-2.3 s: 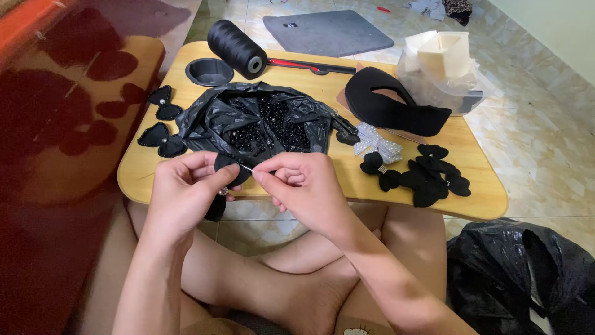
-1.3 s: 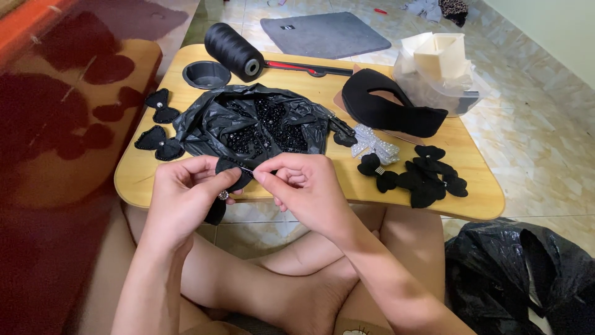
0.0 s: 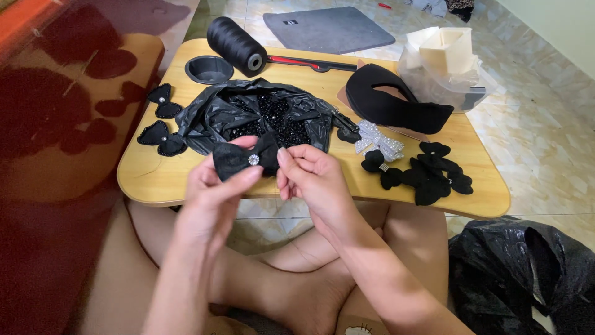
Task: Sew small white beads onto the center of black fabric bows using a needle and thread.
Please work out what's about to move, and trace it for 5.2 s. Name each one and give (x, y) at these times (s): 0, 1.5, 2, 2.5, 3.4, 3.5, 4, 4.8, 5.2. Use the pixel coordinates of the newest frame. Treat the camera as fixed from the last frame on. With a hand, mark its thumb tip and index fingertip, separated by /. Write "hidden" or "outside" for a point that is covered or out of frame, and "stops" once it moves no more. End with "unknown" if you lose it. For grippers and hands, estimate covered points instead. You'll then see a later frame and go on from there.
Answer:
black fabric bow with rhinestone center: (251, 158) (217, 149) (181, 162) (167, 162) (234, 139) (238, 135) (244, 94) (252, 103) (252, 101)
sewing needle with black thread: (279, 152) (292, 145) (409, 122) (429, 99) (256, 151) (260, 145) (270, 139) (315, 118) (313, 122)
left hand: (263, 174)/(253, 142) (211, 165)/(208, 169) (171, 188)/(173, 179) (158, 190)/(160, 187) (247, 166)/(248, 169) (253, 164)/(250, 166) (249, 117)/(237, 135) (250, 115)/(246, 118) (252, 115)/(247, 123)
right hand: (279, 151)/(275, 159) (323, 130)/(319, 132) (432, 99)/(427, 105) (432, 96)/(431, 101) (256, 154)/(252, 156) (260, 151)/(256, 153) (277, 141)/(265, 161) (317, 119)/(348, 140) (320, 120)/(352, 145)

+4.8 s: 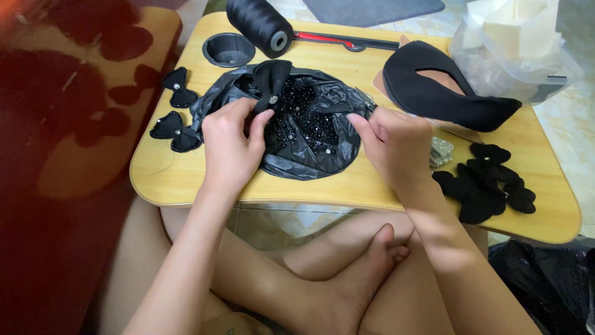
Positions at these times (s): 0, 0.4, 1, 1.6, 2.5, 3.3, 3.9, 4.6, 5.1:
black fabric bow with rhinestone center: (271, 97) (270, 94) (272, 93) (269, 89) (273, 91) (267, 88) (264, 92) (166, 119) (153, 129)
sewing needle with black thread: (345, 114) (343, 119) (349, 115) (342, 121) (354, 115) (350, 121) (346, 112) (313, 144) (309, 145)
left hand: (269, 111)/(264, 114) (271, 111)/(266, 121) (272, 110)/(269, 121) (269, 109)/(266, 120) (272, 110)/(268, 124) (267, 110)/(264, 124) (269, 109)/(263, 125) (172, 129)/(147, 139) (291, 159)/(294, 187)
right hand: (348, 116)/(384, 143) (351, 117)/(389, 149) (354, 116)/(390, 149) (350, 119)/(389, 152) (360, 109)/(391, 147) (352, 118)/(393, 151) (354, 111)/(393, 153) (323, 143)/(347, 174) (320, 145)/(341, 180)

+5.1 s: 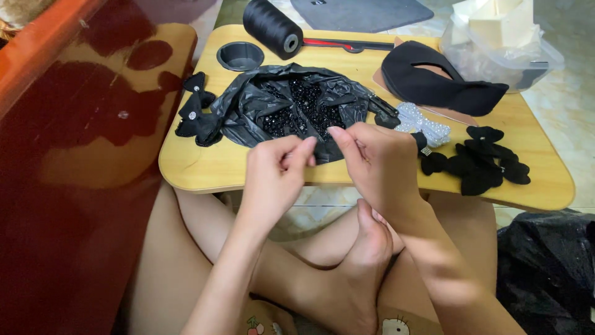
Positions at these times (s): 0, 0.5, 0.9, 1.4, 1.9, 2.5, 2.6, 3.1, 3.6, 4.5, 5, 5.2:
sewing needle with black thread: (326, 129) (371, 113) (376, 113) (394, 118) (348, 141) (315, 143) (315, 143) (315, 144) (315, 145) (314, 144) (314, 137) (312, 141)
left hand: (310, 143)/(313, 167) (263, 149)/(263, 175) (268, 145)/(265, 168) (270, 148)/(263, 174) (285, 164)/(287, 145) (280, 167)/(281, 167) (281, 169)/(281, 167) (282, 169)/(280, 168) (282, 168)/(279, 168) (282, 167)/(281, 167) (285, 154)/(281, 159) (296, 148)/(299, 149)
right hand: (335, 128)/(354, 158) (378, 115)/(369, 126) (412, 101)/(397, 106) (413, 117)/(409, 106) (353, 138)/(351, 134) (325, 153)/(319, 146) (325, 152)/(320, 144) (327, 153)/(320, 147) (327, 153)/(320, 148) (325, 152)/(320, 147) (325, 144)/(317, 137) (323, 147)/(318, 146)

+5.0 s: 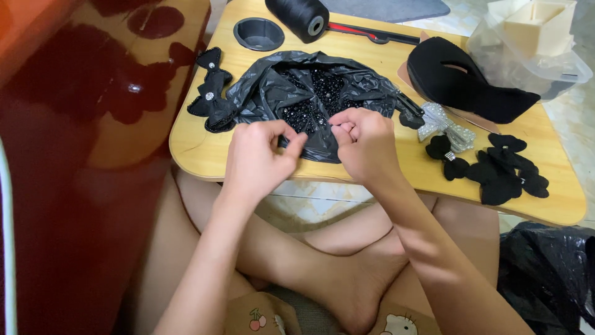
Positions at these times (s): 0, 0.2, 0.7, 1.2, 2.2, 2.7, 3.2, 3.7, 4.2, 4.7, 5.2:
left hand: (299, 142)/(294, 147) (309, 136)/(312, 136) (307, 138)/(312, 133) (304, 140)/(307, 136) stops
right hand: (339, 132)/(331, 124) (336, 135)/(331, 134) (341, 138)/(338, 137) (340, 143)/(333, 142) (341, 141)/(333, 138) (339, 141)/(332, 137) (339, 142)/(331, 139) (332, 133)/(322, 123) (340, 141)/(336, 141) stops

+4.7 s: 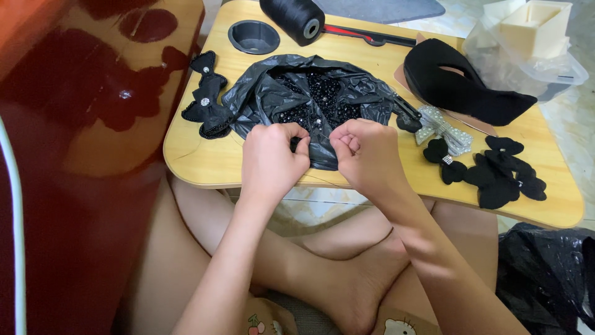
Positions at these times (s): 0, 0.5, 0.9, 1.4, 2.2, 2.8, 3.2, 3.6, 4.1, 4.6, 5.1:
sewing needle with black thread: (327, 137) (325, 138) (318, 134) (320, 133) (323, 132) (322, 134) (321, 135) (321, 126) (340, 124) (345, 112) (344, 121)
left hand: (302, 143)/(305, 141) (300, 142)/(304, 140) (300, 143)/(305, 141) (303, 143)/(306, 141) (302, 144)/(305, 140) (302, 143)/(306, 141) (302, 144)/(305, 142) (304, 144)/(307, 141) (296, 133)/(302, 126) (309, 117)/(296, 124) (350, 128)/(346, 129)
right hand: (338, 145)/(332, 145) (335, 145)/(330, 146) (330, 141)/(318, 138) (327, 142)/(323, 140) (333, 140)/(328, 140) (331, 139)/(326, 138) (330, 141)/(324, 141) (328, 140)/(320, 129) (346, 128)/(338, 124) (352, 120)/(347, 113) (347, 124)/(341, 116)

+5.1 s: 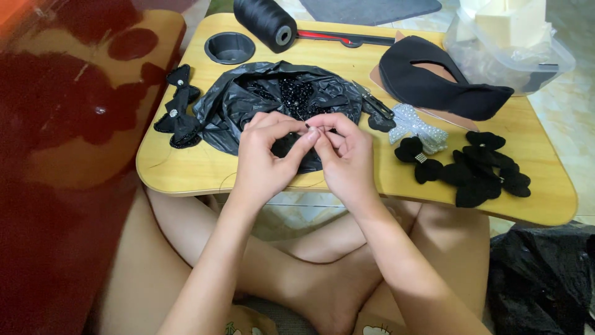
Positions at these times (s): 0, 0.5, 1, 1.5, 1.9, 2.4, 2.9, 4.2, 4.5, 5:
black fabric bow with rhinestone center: (175, 114) (175, 114) (175, 114) (175, 114) (175, 114) hidden hidden (303, 159) (301, 129) (286, 130)
sewing needle with black thread: (309, 127) (309, 127) (302, 127) (303, 121) (320, 127) (408, 110) (430, 91) (291, 115) (268, 159) (274, 164)
left hand: (314, 134)/(310, 135) (303, 127)/(309, 129) (293, 122)/(305, 131) (296, 122)/(305, 146) (317, 136)/(319, 162) (211, 108)/(216, 120) (202, 110)/(205, 109) (292, 149)/(291, 159) (257, 124)/(281, 139) (263, 153)/(263, 140)
right hand: (313, 130)/(306, 122) (310, 133)/(303, 128) (308, 136)/(303, 131) (309, 127)/(304, 120) (326, 126)/(319, 127) (418, 111)/(412, 114) (440, 90)/(433, 95) (297, 113)/(284, 125) (282, 164)/(270, 171) (285, 170)/(272, 176)

